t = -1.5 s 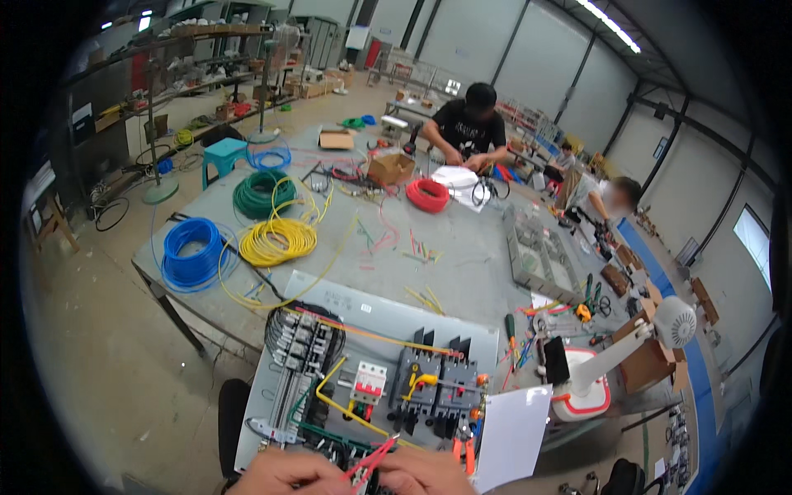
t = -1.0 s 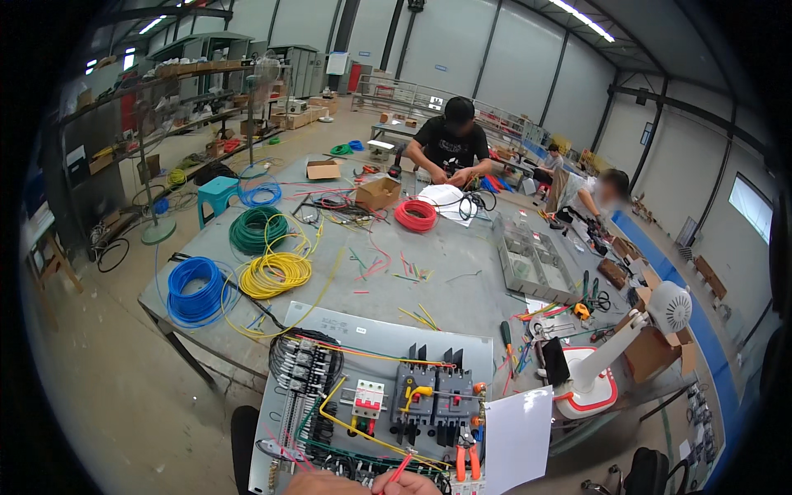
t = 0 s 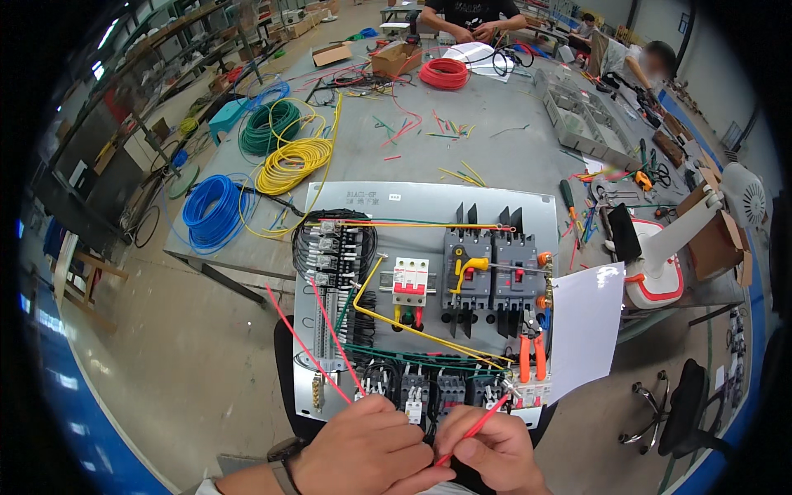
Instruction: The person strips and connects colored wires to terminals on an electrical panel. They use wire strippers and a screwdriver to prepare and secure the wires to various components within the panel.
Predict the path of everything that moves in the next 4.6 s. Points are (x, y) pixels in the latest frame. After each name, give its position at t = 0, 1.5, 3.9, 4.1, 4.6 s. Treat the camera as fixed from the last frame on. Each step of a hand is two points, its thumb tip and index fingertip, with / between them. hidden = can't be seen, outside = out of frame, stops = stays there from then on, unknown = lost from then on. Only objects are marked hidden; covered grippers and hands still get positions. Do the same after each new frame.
pair of red wires with ring terminal: (442, 462) (370, 384) (273, 363) (258, 367) (268, 380)
bunch of bent yellow and green wires: (415, 334) (415, 334) (396, 298) (384, 304) (379, 334)
left hand: (449, 476)/(423, 465) (346, 399)/(362, 372) (262, 372)/(279, 377) (262, 375)/(277, 383) (260, 386)/(285, 396)
right hand: (451, 450)/(439, 446) (435, 454)/(435, 430) (389, 308)/(393, 303) (389, 317)/(391, 307) (387, 345)/(400, 341)

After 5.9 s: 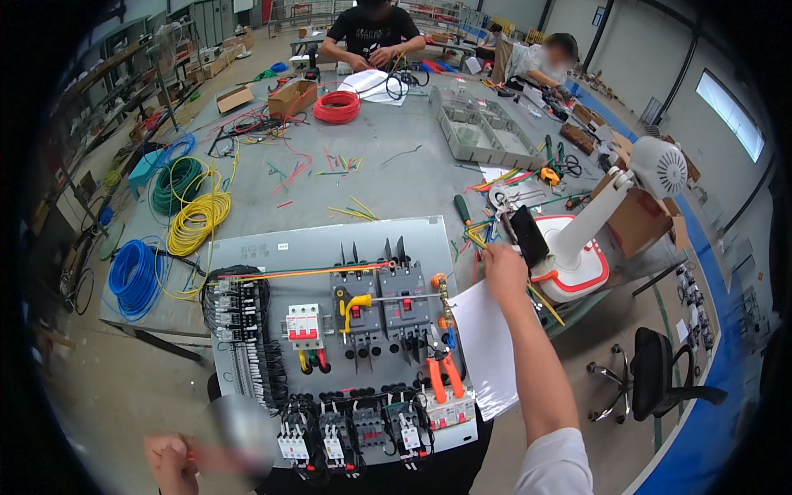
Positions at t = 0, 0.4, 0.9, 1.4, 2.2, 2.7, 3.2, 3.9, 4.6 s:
pair of red wires with ring terminal: (193, 455) (198, 464) (299, 474) (289, 431) (312, 457) (326, 455) (224, 403) (219, 386) (264, 396)
bunch of bent yellow and green wires: (520, 280) (500, 264) (506, 269) stops
left hand: (168, 437)/(176, 456) (168, 437)/(167, 455) (299, 431)/(265, 455) (276, 428)/(311, 420) (305, 459)/(325, 426) (307, 465)/(326, 443) (220, 399)/(228, 378) (222, 383)/(233, 365) (267, 393)/(280, 381)
right hand: (485, 253)/(489, 251) (501, 277)/(502, 263) outside (335, 493)/(336, 478) outside/(329, 483) (332, 484)/(326, 474) (300, 465)/(296, 440) (325, 461)/(309, 459) (329, 443)/(316, 438)

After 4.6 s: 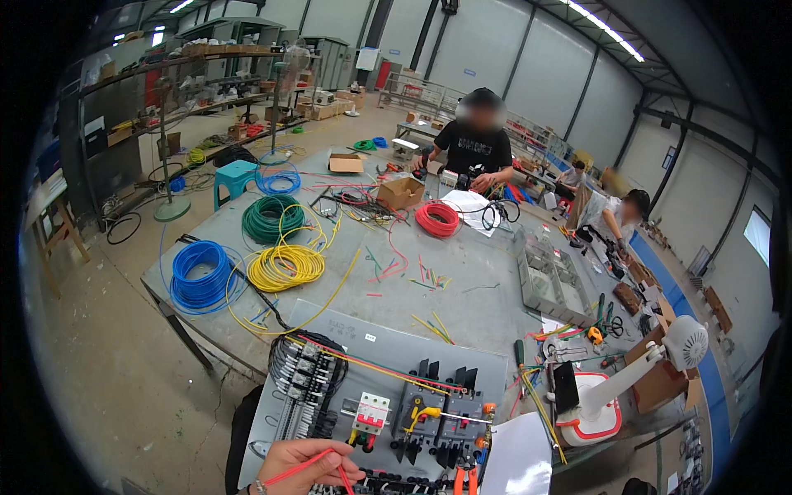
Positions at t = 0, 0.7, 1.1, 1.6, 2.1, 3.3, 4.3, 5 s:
pair of red wires with ring terminal: (327, 455) (295, 413) (293, 438) (327, 476) (397, 487) (386, 474) (415, 480) (441, 464)
left hand: (333, 454)/(346, 449) (297, 412)/(306, 408) (292, 445)/(303, 431) (275, 463)/(307, 458) (335, 492)/(366, 484) outside outside/(419, 487) outside/(450, 479)
right hand: outside outside outside outside/(408, 492) (453, 494)/(448, 476) outside outside outside

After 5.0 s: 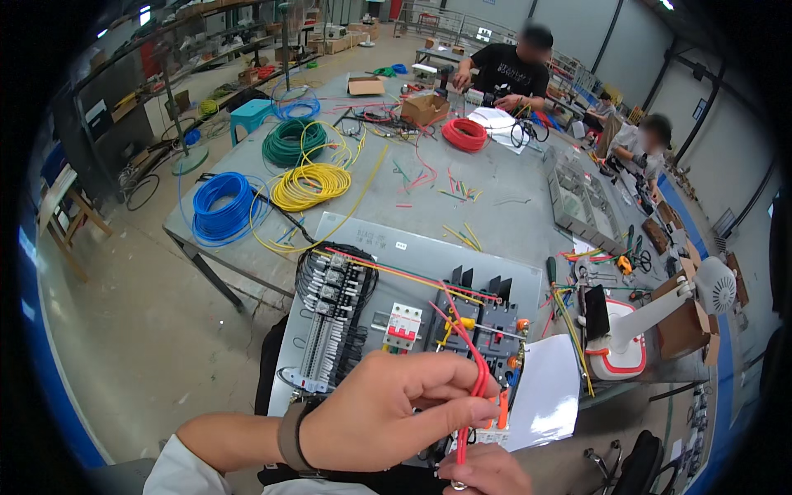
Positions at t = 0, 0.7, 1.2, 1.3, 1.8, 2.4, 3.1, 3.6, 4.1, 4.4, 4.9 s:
pair of red wires with ring terminal: (480, 374) (478, 362) (476, 362) (476, 361) (475, 359) (474, 368) (480, 385) (471, 436) (494, 446) (490, 440) (487, 446)
left hand: (479, 415)/(489, 393) (480, 423)/(483, 410) (477, 410)/(476, 402) (473, 404)/(471, 396) (473, 401)/(467, 391) (471, 404)/(462, 406) (463, 422)/(468, 401) (421, 416)/(432, 402) (471, 442)/(486, 422) (459, 431)/(483, 418) (458, 438)/(488, 422)
right hand: (442, 489)/(453, 470) (542, 491)/(521, 432) (574, 423)/(529, 391) (565, 424)/(523, 391) (481, 424)/(495, 409) (494, 413)/(500, 402) (530, 430)/(522, 423) outside/(551, 478) (557, 432)/(524, 428) (528, 444)/(503, 432) (522, 454)/(497, 455)

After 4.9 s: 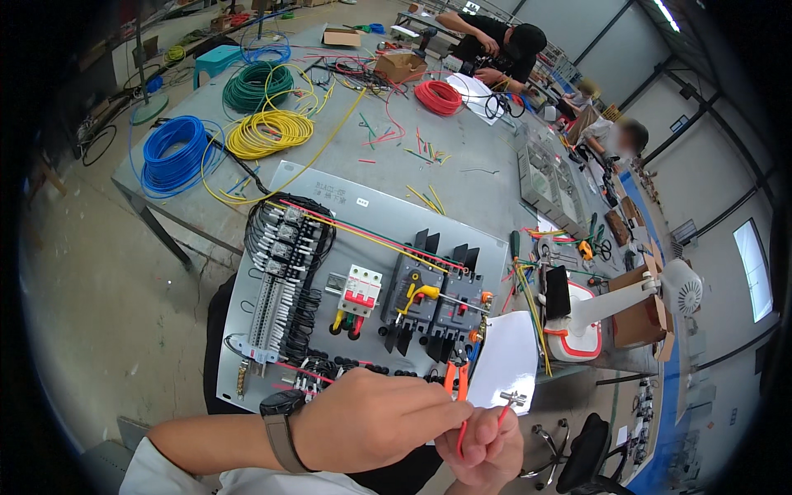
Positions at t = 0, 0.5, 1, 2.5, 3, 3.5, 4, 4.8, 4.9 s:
pair of red wires with ring terminal: (463, 433) (448, 432) (393, 431) (399, 396) (373, 420) (378, 403) (394, 358) (384, 336) (385, 336)
left hand: (431, 424)/(465, 408) (401, 420)/(421, 407) (374, 390)/(389, 377) (385, 376)/(398, 364) (372, 387)/(383, 374) (376, 367)/(385, 355) (378, 360)/(385, 352) (381, 342)/(375, 344) (382, 341)/(375, 343)
right hand: (500, 441)/(471, 442) (497, 482)/(488, 481) outside outside/(415, 487) outside/(378, 493) (387, 474)/(390, 462) (399, 366)/(399, 358) (400, 366)/(401, 351) (401, 366)/(403, 351)

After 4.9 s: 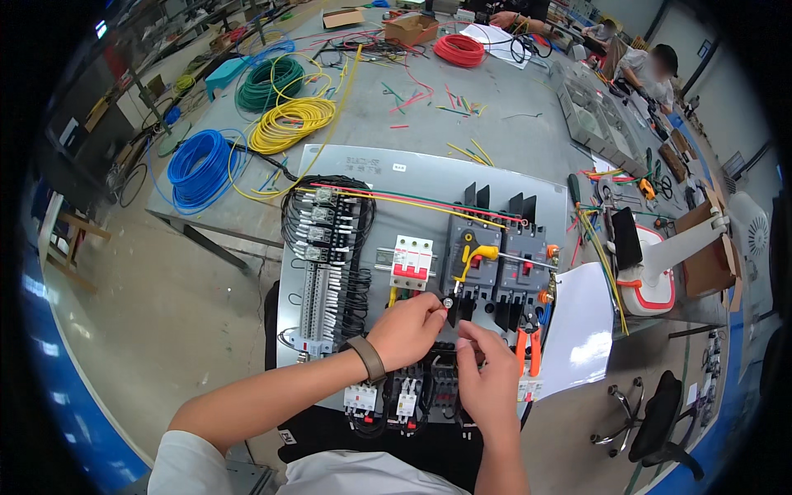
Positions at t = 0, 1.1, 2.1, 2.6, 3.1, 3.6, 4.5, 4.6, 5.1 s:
pair of red wires with ring terminal: (445, 309) (447, 305) (442, 313) (510, 405) (539, 407) (541, 386) (531, 377) (530, 379) (507, 383)
left hand: (442, 315)/(436, 318) (447, 301)/(442, 318) (444, 323)/(439, 328) outside outside (575, 483)/(579, 470) (578, 479)/(579, 465) (577, 478)/(579, 464) (542, 482)/(547, 464)
right hand: (464, 342)/(465, 325) (517, 303)/(514, 289) (499, 347)/(496, 332) (484, 396)/(494, 371) (518, 395)/(526, 381) (509, 369)/(514, 355) (512, 365)/(512, 354) (506, 370)/(509, 355) (485, 372)/(490, 349)

